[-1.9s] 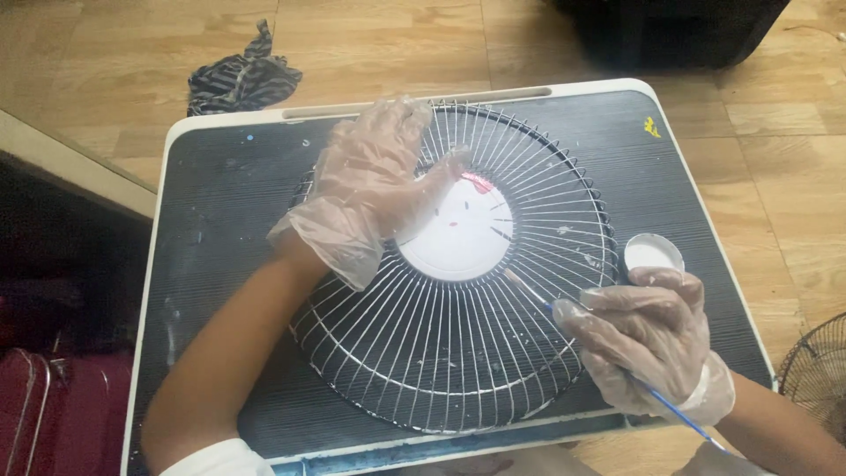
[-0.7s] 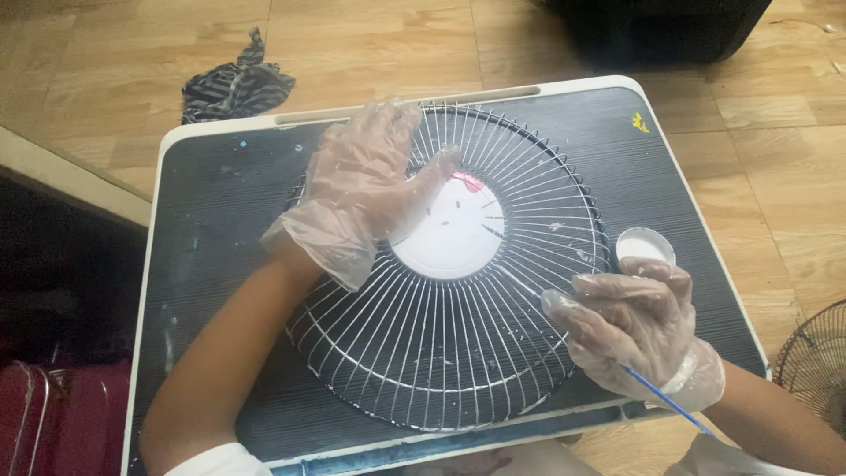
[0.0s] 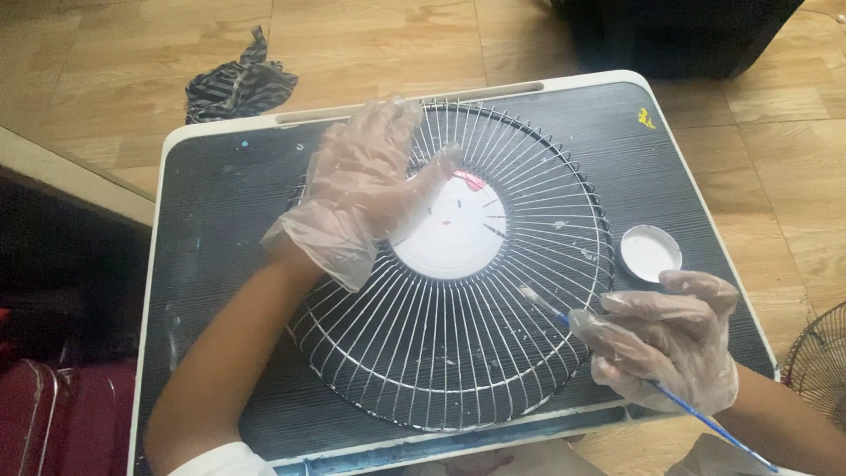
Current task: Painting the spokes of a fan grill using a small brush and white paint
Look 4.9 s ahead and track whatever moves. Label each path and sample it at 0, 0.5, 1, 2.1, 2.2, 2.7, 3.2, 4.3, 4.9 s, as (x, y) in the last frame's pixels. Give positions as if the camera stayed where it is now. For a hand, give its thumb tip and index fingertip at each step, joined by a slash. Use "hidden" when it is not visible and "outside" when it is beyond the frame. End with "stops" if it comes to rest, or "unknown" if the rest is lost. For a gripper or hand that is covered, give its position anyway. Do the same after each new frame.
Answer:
small blue paintbrush: (648, 381) (643, 378) (652, 384) (673, 251) (674, 242) (721, 175) (640, 292) (627, 246) (697, 221)
right hand: (592, 344)/(583, 319) (590, 342)/(585, 326) (601, 355)/(589, 336) (640, 250)/(606, 252) (644, 237)/(610, 241) (692, 161)/(669, 160) (605, 269)/(589, 234) (587, 262)/(575, 243) (650, 203)/(630, 195)

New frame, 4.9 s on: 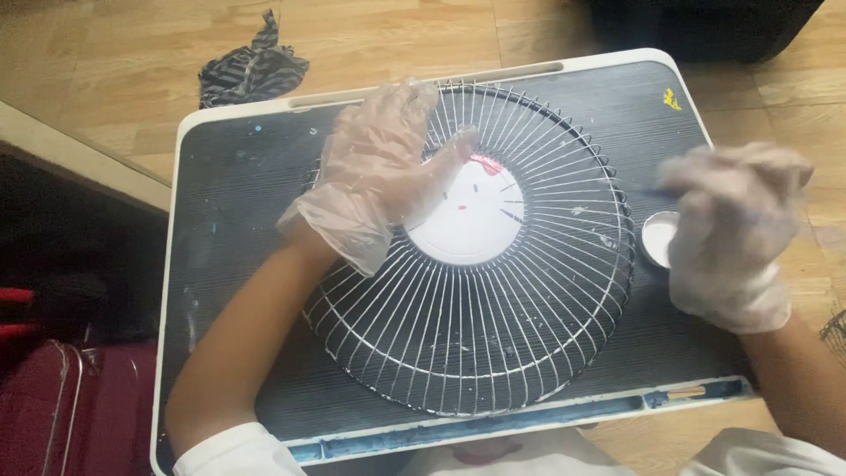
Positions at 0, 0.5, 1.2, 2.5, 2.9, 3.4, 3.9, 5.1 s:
small blue paintbrush: (734, 205) (586, 401) (641, 251) (623, 379) (605, 197) (608, 92) (633, 141) (652, 161)
left hand: (468, 139)/(431, 82) (472, 142)/(434, 81) (466, 138)/(429, 79) (486, 137)/(441, 101) (477, 132)/(432, 93) (478, 134)/(429, 92) (475, 123)/(427, 90) (460, 141)/(425, 83)
right hand: (682, 186)/(659, 178) (585, 390)/(573, 413) (615, 259)/(624, 267) (594, 372)/(586, 354) (572, 244)/(547, 236) (552, 151)/(547, 155) (596, 192)/(583, 177) (623, 196)/(600, 184)

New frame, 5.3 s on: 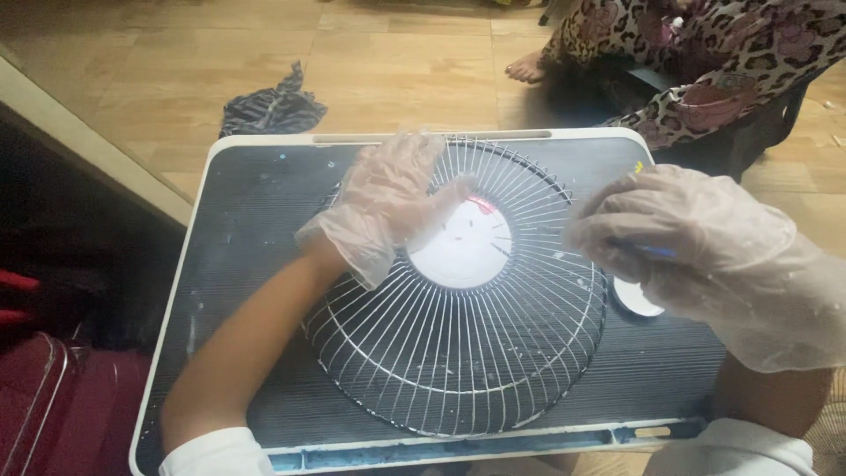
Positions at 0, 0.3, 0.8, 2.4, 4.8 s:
small blue paintbrush: (615, 243) (603, 278) (624, 308) (557, 353) (567, 203)
left hand: (470, 183)/(440, 134) (466, 184)/(440, 136) (469, 184)/(441, 134) (469, 175)/(442, 133) outside
right hand: (605, 265)/(575, 254) (598, 292)/(567, 277) (594, 309)/(593, 312) (538, 363)/(538, 363) (550, 217)/(540, 193)

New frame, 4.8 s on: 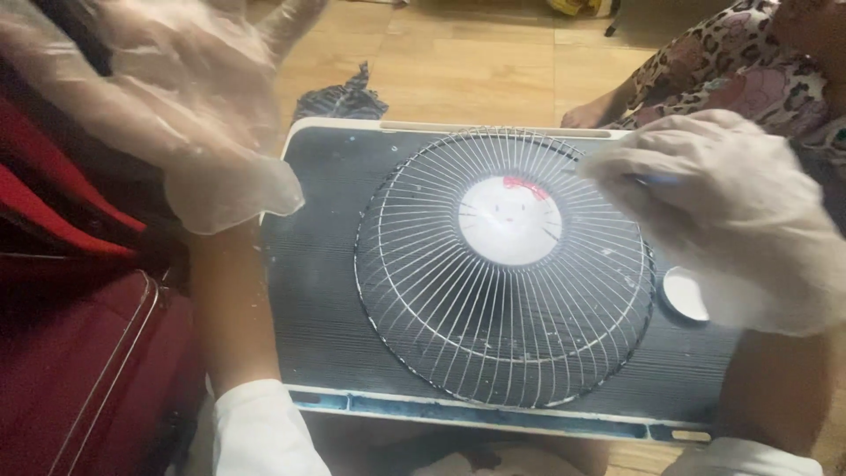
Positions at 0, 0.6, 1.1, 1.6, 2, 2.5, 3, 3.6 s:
small blue paintbrush: (628, 176) (528, 190) (555, 180) (522, 207) (538, 205) (568, 238) (628, 203) (635, 119)
left hand: (11, 56)/outside outside (476, 93)/(457, 158) (468, 124)/(479, 122) (471, 102)/(464, 153) (470, 125)/(471, 129) (458, 117)/(457, 138) (445, 129)/(468, 97)
right hand: (609, 187)/(601, 167) (513, 191)/(499, 179) (539, 189)/(526, 178) (523, 210)/(513, 211) (531, 217)/(524, 212) (571, 242)/(564, 258) (625, 201)/(621, 233) (632, 120)/(607, 129)

